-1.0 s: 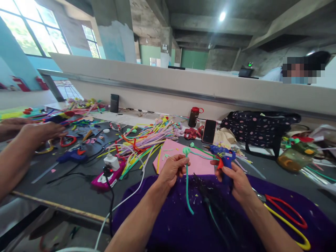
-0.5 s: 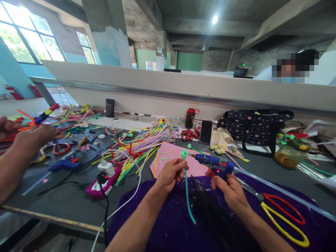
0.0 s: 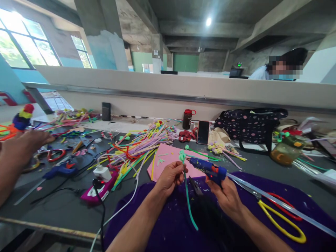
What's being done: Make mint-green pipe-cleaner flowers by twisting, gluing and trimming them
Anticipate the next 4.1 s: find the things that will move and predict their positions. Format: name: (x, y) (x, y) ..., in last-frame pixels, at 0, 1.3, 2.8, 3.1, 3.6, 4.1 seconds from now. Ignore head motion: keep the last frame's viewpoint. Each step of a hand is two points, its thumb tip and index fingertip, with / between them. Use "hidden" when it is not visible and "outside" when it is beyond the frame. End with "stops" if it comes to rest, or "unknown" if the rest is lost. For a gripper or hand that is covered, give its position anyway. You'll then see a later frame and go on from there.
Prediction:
mint-green pipe-cleaner flower with stem: (186, 183) (186, 184) (188, 195) (184, 191) (182, 189) (186, 187)
blue hot glue gun with orange trigger: (211, 170) (209, 172) hidden hidden (195, 172) (195, 172)
small mint-green petal piece: hidden hidden hidden (162, 162) (171, 152) (200, 161)
left hand: (186, 165)/(184, 170) (185, 164)/(184, 169) (193, 182)/(196, 184) (188, 178)/(191, 180) (185, 170)/(186, 175) (186, 163)/(186, 168)

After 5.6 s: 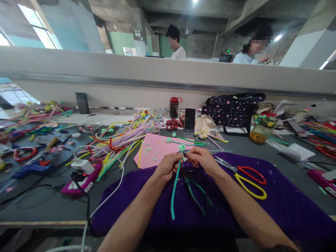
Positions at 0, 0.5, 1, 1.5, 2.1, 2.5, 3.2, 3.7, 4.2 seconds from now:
right hand: (189, 156)/(188, 158) (188, 160)/(184, 160) (188, 158)/(188, 160) (187, 159)/(187, 160) (188, 158)/(188, 161) (187, 159)/(189, 162) (187, 159)/(185, 159) (192, 154)/(190, 156) (196, 151)/(195, 150)

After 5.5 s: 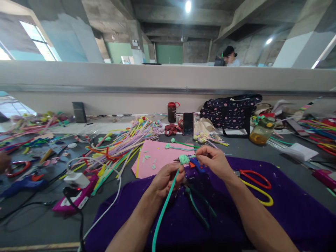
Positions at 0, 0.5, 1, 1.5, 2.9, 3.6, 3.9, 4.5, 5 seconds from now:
mint-green pipe-cleaner flower with stem: (171, 190) (179, 190) (175, 190) (168, 192) (165, 195) (166, 194) (175, 189) (177, 184) (175, 186)
left hand: (182, 167)/(181, 171) (181, 164)/(185, 167) (183, 166)/(179, 172) (186, 170)/(180, 175) (187, 176)/(182, 180) (187, 177)/(182, 179) (186, 169)/(182, 173) (185, 168)/(181, 171) (184, 167)/(183, 170)
right hand: (198, 158)/(197, 157) (197, 159)/(197, 158) (196, 159)/(196, 159) (196, 161)/(193, 163) (194, 166)/(191, 169) (193, 166)/(189, 168) (201, 154)/(195, 150) (193, 163)/(192, 163) (193, 163)/(192, 163)

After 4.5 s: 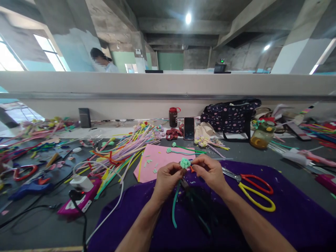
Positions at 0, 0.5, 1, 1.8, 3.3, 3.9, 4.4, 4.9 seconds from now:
left hand: (186, 171)/(182, 175) (186, 171)/(184, 174) (184, 172)/(184, 175) (184, 170)/(182, 175) (185, 173)/(187, 175) (188, 172)/(188, 179) (188, 173)/(189, 178) (181, 166)/(184, 171)
right hand: (194, 167)/(193, 167) (193, 167)/(193, 167) (194, 167)/(194, 169) (196, 163)/(194, 166) (191, 180)/(189, 155) (196, 166)/(192, 156) (193, 167)/(190, 156) (198, 160)/(193, 158)

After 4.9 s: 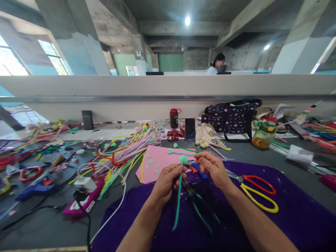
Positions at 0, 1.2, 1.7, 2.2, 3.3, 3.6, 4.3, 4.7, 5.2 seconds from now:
mint-green pipe-cleaner flower with stem: (180, 185) (184, 181) (183, 181) (181, 187) (171, 192) (171, 191) (184, 198) (173, 198) (170, 196)
left hand: (183, 167)/(186, 172) (185, 169)/(186, 171) (185, 169)/(186, 172) (185, 168)/(186, 173) (180, 169)/(180, 173) (180, 167)/(180, 171) (188, 181)/(190, 184) (177, 180)/(183, 184) (172, 182)/(178, 182)
right hand: (199, 160)/(194, 159) (187, 173)/(189, 178) (191, 168)/(190, 170) (192, 164)/(190, 165) (196, 163)/(193, 167) (195, 162)/(193, 167) (194, 172)/(195, 177) (178, 162)/(179, 164) (159, 168)/(156, 168)

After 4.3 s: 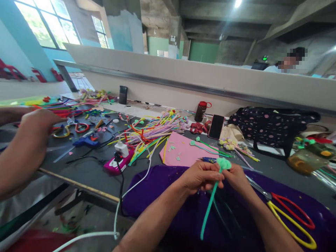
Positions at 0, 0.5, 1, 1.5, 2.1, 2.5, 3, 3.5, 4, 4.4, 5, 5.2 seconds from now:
mint-green pipe-cleaner flower with stem: (214, 190) (207, 186) (204, 183) (198, 177) (198, 174) (212, 169) (214, 172) stops
small mint-green petal piece: (173, 147) (173, 147) (173, 147) (170, 151) (198, 154) (224, 157) (223, 161) (219, 164) (218, 163) (219, 163) (220, 163) (222, 164)
left hand: (222, 176)/(221, 179) (215, 171)/(218, 177) (211, 171)/(214, 173) (202, 164)/(207, 167) (205, 158)/(204, 165) (221, 156)/(217, 160) (221, 160)/(218, 163) (223, 164)/(217, 167) (220, 159)/(215, 165) (222, 163)/(216, 166) stops
right hand: (219, 169)/(219, 174) (205, 154)/(204, 156) (181, 153)/(178, 153) (173, 153)/(168, 152) (212, 149)/(212, 150) (229, 160)/(226, 159) (229, 164)/(226, 164) (223, 167)/(222, 167) (229, 161)/(222, 164) (224, 167)/(222, 167) (222, 168)/(221, 165) (225, 165)/(225, 165)

